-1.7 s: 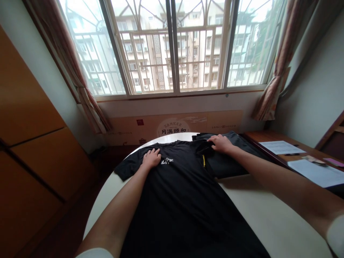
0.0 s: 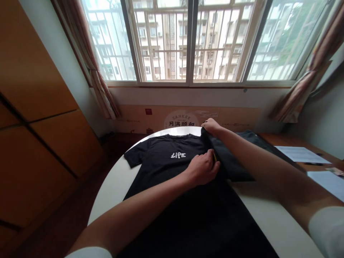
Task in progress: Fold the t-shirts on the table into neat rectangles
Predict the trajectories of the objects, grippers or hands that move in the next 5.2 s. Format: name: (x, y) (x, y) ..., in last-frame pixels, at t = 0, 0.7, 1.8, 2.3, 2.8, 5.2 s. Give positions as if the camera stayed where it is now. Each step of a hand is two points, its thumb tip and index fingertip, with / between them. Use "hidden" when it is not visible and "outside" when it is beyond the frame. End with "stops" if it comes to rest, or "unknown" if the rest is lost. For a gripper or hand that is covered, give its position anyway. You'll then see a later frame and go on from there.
black printed t-shirt: (180, 197) (169, 180) (173, 192) (173, 193) (173, 195) (179, 197)
left hand: (220, 162)/(214, 150) (228, 192)/(224, 197) outside unknown
right hand: (200, 126)/(199, 126) (183, 142)/(179, 140) (181, 150)/(178, 142) (180, 147)/(179, 142) (181, 145)/(180, 140) unknown

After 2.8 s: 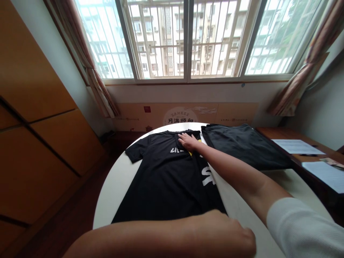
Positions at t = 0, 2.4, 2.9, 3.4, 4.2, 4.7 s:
black printed t-shirt: (172, 185) (178, 189) (177, 187) (176, 194) (179, 192) (175, 185)
left hand: (242, 242)/(232, 238) (184, 135)/(182, 131) (179, 131)/(179, 130) (198, 167)/(193, 173) (192, 151)/(193, 146) (180, 140)/(181, 137)

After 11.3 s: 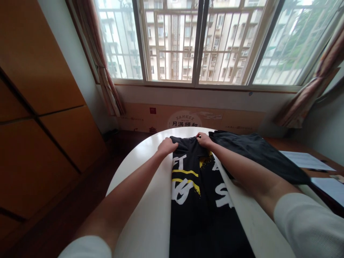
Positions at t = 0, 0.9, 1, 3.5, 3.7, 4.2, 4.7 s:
black printed t-shirt: (200, 193) (203, 190) (203, 190) (211, 175) (200, 172) stops
left hand: (178, 138)/(173, 144) (199, 159)/(192, 148) (193, 156)/(186, 147) (192, 135)/(189, 139) (185, 143)/(183, 146) (180, 141)/(180, 144) (179, 136)/(178, 136)
right hand: (198, 139)/(196, 138) (197, 138)/(198, 134) (191, 147)/(193, 141) (217, 140)/(217, 144) (205, 140)/(206, 141) (203, 137)/(205, 142) (204, 131)/(207, 130)

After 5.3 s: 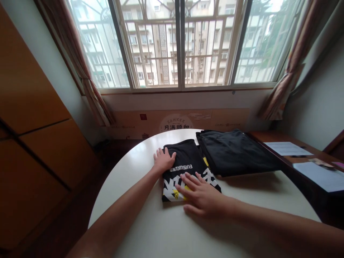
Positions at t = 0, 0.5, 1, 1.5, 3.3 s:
black printed t-shirt: (187, 171) (186, 172) (184, 173) (203, 165) (244, 156)
left hand: (174, 153)/(166, 148) (167, 152)/(160, 149) (167, 150)/(167, 153) (183, 141)/(182, 138) (158, 242)/(151, 198)
right hand: (184, 210)/(176, 187) (171, 247)/(153, 220) (190, 152)/(192, 151) (208, 141)/(206, 133) (208, 229)/(194, 195)

